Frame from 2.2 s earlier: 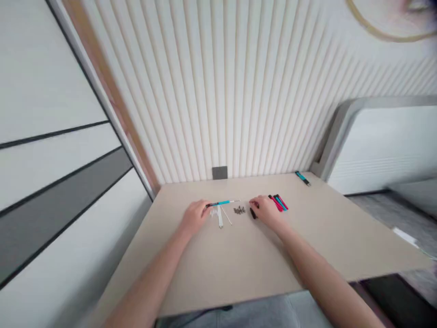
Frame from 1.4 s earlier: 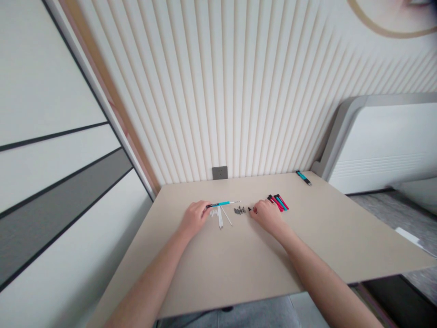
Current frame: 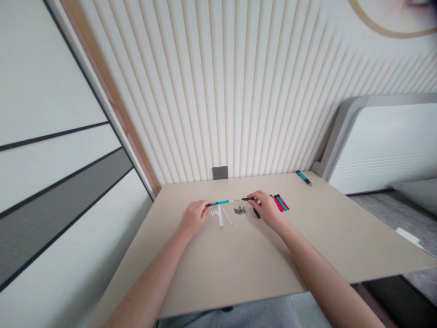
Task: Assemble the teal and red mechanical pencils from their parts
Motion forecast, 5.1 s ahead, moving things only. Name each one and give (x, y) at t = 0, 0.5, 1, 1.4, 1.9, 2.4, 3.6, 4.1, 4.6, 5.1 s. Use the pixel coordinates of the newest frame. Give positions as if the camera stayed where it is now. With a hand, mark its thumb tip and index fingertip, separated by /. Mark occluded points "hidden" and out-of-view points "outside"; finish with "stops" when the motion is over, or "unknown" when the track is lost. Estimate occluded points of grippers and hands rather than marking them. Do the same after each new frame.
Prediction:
teal mechanical pencil: (221, 202) (222, 204) (221, 203) (222, 204) (225, 208) (226, 208) (226, 208) (226, 208) (226, 210) (225, 206)
black pencil grip: (248, 199) (245, 202) (248, 198) (245, 201) (239, 206) (238, 207) (237, 207) (238, 207) (237, 209) (237, 204)
right hand: (250, 201)/(248, 200) (248, 203)/(245, 202) (250, 201)/(248, 199) (248, 203)/(245, 202) (243, 207)/(241, 203) (244, 204)/(240, 204) (243, 207)/(240, 204) (242, 208)/(240, 205) (243, 208)/(244, 218) (262, 193)/(259, 195)

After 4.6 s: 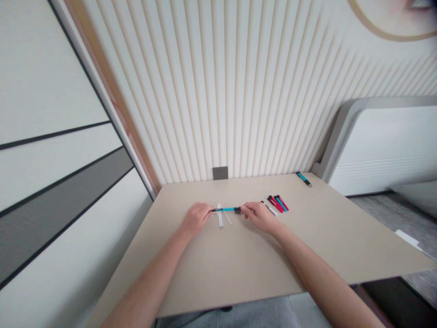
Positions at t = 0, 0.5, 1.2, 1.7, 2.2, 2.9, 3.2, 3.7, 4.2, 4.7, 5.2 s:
black pencil grip: (237, 209) (237, 204) (236, 205) (235, 200) (236, 203) (234, 202) (235, 200) (236, 202) (236, 203) stops
right hand: (243, 208)/(244, 217) (262, 193)/(259, 195) (260, 199)/(259, 203) (245, 208)/(242, 208) (253, 204)/(250, 204) (245, 212)/(242, 211) (244, 213)/(243, 214) (249, 198)/(249, 200) (246, 203)/(244, 200) (245, 203)/(249, 214) (247, 201)/(243, 206)

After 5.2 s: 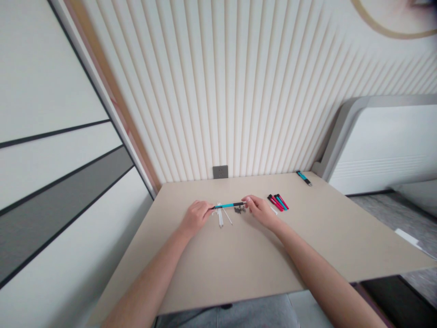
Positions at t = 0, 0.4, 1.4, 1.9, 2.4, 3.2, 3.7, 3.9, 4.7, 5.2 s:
teal mechanical pencil: (227, 205) (228, 206) (227, 209) (228, 207) (225, 205) (227, 211) (227, 216) (227, 215) (226, 212) (222, 206)
black pencil grip: (238, 204) (239, 205) (238, 209) (239, 206) (236, 207) (228, 225) (228, 232) (228, 232) (230, 228) (229, 214)
small metal pencil tip: (244, 203) (245, 205) (243, 209) (244, 205) (239, 214) (228, 231) (228, 240) (228, 239) hidden hidden
left hand: (214, 210)/(214, 209) (214, 210)/(214, 209) (213, 210)/(214, 209) (214, 210)/(214, 209) (211, 207)/(212, 204) (229, 207)/(226, 187) (229, 215)/(227, 200) (230, 214)/(226, 199) (229, 213)/(223, 198) (221, 205)/(212, 191)
right hand: (247, 200)/(243, 205) (247, 201)/(248, 213) (244, 207)/(250, 220) (245, 203)/(247, 212) (243, 206)/(244, 217) (228, 218)/(228, 225) (225, 224)/(229, 231) (226, 223)/(230, 230) (227, 221)/(230, 228) (228, 219)/(225, 215)

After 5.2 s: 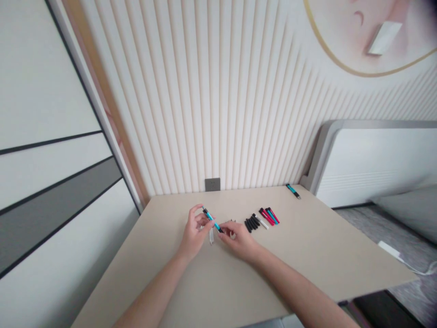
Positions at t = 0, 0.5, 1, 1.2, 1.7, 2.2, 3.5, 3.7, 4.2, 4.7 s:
teal mechanical pencil: (214, 221) (267, 193) (289, 193) (289, 190) (291, 191) (290, 189) (291, 194) stops
black pencil grip: (221, 231) (272, 201) (295, 199) hidden hidden hidden hidden hidden hidden hidden
left hand: (213, 221)/(204, 206) (196, 219)/(198, 220) (202, 223)/(204, 225) (203, 223)/(205, 225) (205, 222)/(205, 225) (205, 223)/(206, 225) (203, 231)/(207, 226) stops
right hand: (220, 236)/(217, 232) (269, 200)/(268, 199) (294, 200)/(294, 199) (293, 197)/(293, 197) (297, 199)/(298, 200) (297, 197)/(296, 198) (285, 207)/(282, 205) (281, 207)/(278, 205) (268, 214)/(267, 214) (274, 215)/(270, 212)

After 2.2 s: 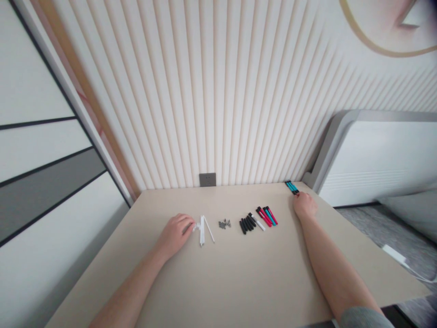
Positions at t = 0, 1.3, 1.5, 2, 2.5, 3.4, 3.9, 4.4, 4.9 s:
teal mechanical pencil: (291, 188) (292, 196) stops
teal pencil barrel: (270, 216) (270, 216) (270, 216) (270, 214) (269, 212) (272, 207) (270, 208) (245, 209) (210, 240)
right hand: (297, 196)/(297, 196) (285, 207)/(281, 204) (280, 207)/(276, 205) (266, 215)/(265, 214) (271, 216)/(268, 212) (272, 209)/(267, 204) (272, 210)/(268, 203) (245, 210)/(249, 190) (207, 246)/(202, 238)

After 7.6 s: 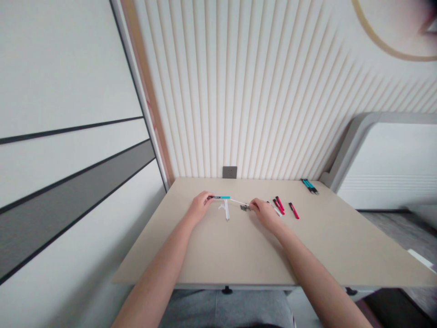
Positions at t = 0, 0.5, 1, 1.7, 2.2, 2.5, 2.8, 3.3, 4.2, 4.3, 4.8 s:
teal pencil barrel: (221, 197) (223, 198) (227, 203) (229, 204) (227, 199) stops
left hand: (213, 199)/(215, 199) (215, 200)/(216, 199) (220, 203)/(221, 203) (223, 206)/(223, 206) (220, 202)/(220, 201) (217, 199)/(218, 199) stops
right hand: (252, 205)/(250, 209) (254, 204)/(252, 207) (247, 206)/(245, 207) (248, 203)/(247, 203) (251, 200)/(246, 197) (251, 205)/(247, 203) (247, 210)/(244, 209) (246, 212)/(244, 211) (249, 210)/(248, 212) (249, 210)/(248, 212) (254, 201)/(253, 203)

